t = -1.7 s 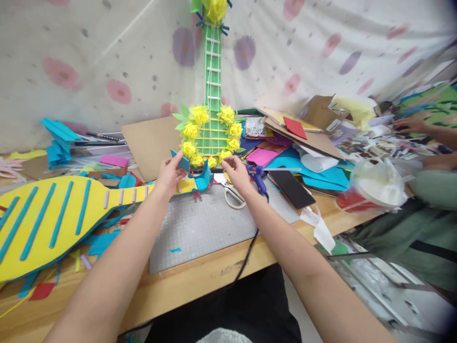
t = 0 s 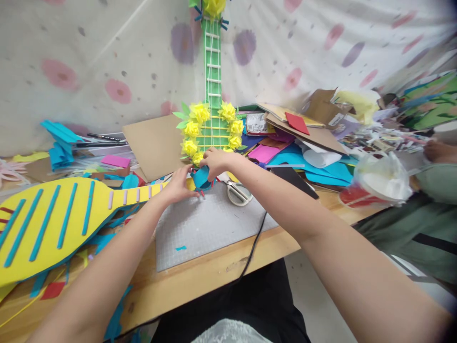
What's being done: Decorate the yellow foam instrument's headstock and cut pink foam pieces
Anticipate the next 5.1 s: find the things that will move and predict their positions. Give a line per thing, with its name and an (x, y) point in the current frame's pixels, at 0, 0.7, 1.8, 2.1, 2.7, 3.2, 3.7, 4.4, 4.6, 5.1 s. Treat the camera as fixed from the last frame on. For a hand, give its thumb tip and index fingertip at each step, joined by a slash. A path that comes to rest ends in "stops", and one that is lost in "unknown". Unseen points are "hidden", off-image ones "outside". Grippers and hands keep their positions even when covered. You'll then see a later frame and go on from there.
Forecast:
left hand: (200, 195)/(196, 167) (199, 192)/(194, 167) (204, 185)/(199, 159) (203, 187)/(200, 161) (205, 187)/(201, 162) (204, 187)/(202, 170) (183, 165)/(178, 151) (194, 197)/(191, 168) stops
right hand: (210, 181)/(203, 171) (206, 183)/(201, 176) (210, 168)/(211, 168) (211, 169)/(209, 165) (209, 169)/(207, 167) (210, 169)/(207, 167) (212, 167)/(212, 169) (199, 182)/(191, 174) stops

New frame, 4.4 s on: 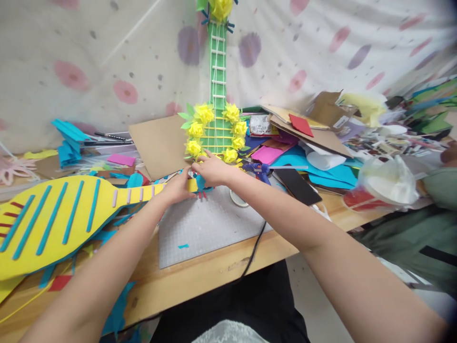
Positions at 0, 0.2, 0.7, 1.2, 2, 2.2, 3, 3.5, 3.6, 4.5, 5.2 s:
left hand: (197, 197)/(194, 168) (199, 195)/(193, 167) (197, 195)/(192, 168) (197, 194)/(192, 167) (202, 181)/(203, 171) (197, 171)/(200, 165) (209, 185)/(207, 165) (209, 185)/(207, 166) (209, 185)/(206, 166) (211, 185)/(208, 164) (206, 175)/(202, 159)
right hand: (202, 181)/(194, 173) (206, 184)/(195, 172) (205, 183)/(196, 174) (204, 184)/(195, 173) (242, 171)/(242, 175) (251, 177)/(251, 185) (215, 188)/(212, 164) (213, 189)/(209, 163) (213, 188)/(208, 163) (217, 188)/(209, 164) (221, 187)/(210, 165)

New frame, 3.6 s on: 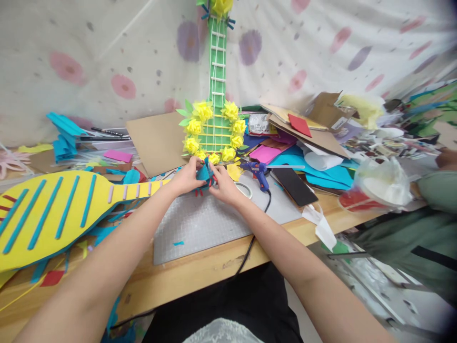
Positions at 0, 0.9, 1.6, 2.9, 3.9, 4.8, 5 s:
small teal foam rectangle: (203, 173) (204, 173) (203, 176) (203, 177) (206, 173) (192, 169) (190, 172)
blue hot glue gun: (258, 171) (258, 171) (258, 171) (258, 171) (258, 169) (237, 154) (220, 154)
left hand: (206, 183)/(204, 163) (208, 182)/(205, 162) (204, 172)/(200, 157) (197, 168)/(191, 151) (202, 183)/(207, 165) (190, 167)/(198, 164) (188, 170)/(195, 165)
right hand: (210, 186)/(206, 161) (215, 186)/(207, 161) (218, 185)/(208, 163) (237, 181)/(226, 168) (251, 174)/(255, 175) (231, 156)/(233, 167) (213, 157)/(220, 169)

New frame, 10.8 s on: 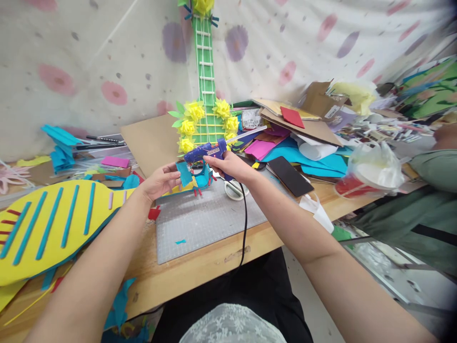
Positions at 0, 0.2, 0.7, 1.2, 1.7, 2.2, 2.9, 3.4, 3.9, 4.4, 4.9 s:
small teal foam rectangle: (184, 173) (185, 172) (176, 160) (175, 159) (174, 160) (174, 160) (174, 160) (173, 160) (174, 156) (187, 164) (198, 169)
blue hot glue gun: (209, 152) (210, 151) (212, 156) (211, 157) (212, 156) (212, 156) (213, 155) (215, 154) (223, 153) (252, 162) (252, 165)
left hand: (182, 173)/(187, 165) (183, 173)/(187, 166) (175, 159)/(178, 153) (174, 157)/(178, 151) (171, 156)/(175, 150) (170, 157)/(175, 154) (171, 157)/(175, 155) (170, 157)/(174, 153) (168, 151)/(175, 149) (190, 171)/(188, 156) (202, 181)/(202, 163)
right hand: (202, 157)/(216, 169) (203, 156)/(211, 166) (206, 163)/(217, 175) (205, 164)/(217, 176) (207, 161)/(217, 171) (207, 163)/(216, 172) (207, 162)/(218, 171) (209, 160)/(216, 168) (216, 158)/(224, 166) (246, 166)/(250, 169) (247, 174)/(257, 167)

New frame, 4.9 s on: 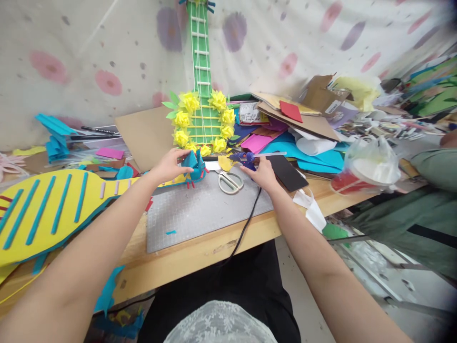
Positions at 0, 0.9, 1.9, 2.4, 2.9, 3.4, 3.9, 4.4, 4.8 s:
small teal foam rectangle: (190, 161) (194, 166) (194, 169) stops
yellow foam instrument with teal stripes: (58, 204) (58, 204) (58, 204) (58, 204) (58, 204) (58, 204) (58, 204) (58, 204) (49, 208)
left hand: (193, 172)/(194, 155) (198, 177)/(198, 160) (196, 178)/(198, 161) (198, 178)/(197, 161) (196, 177)/(195, 155) (184, 172)/(185, 162) (194, 180)/(194, 167) (178, 178)/(173, 158) (167, 189)/(165, 167)
right hand: (241, 168)/(252, 161) (212, 177)/(211, 164) (204, 177)/(195, 159) (204, 181)/(192, 163) (206, 180)/(193, 163) (206, 179)/(198, 163) (209, 179)/(197, 166) (220, 178)/(209, 163) (224, 176)/(217, 165)

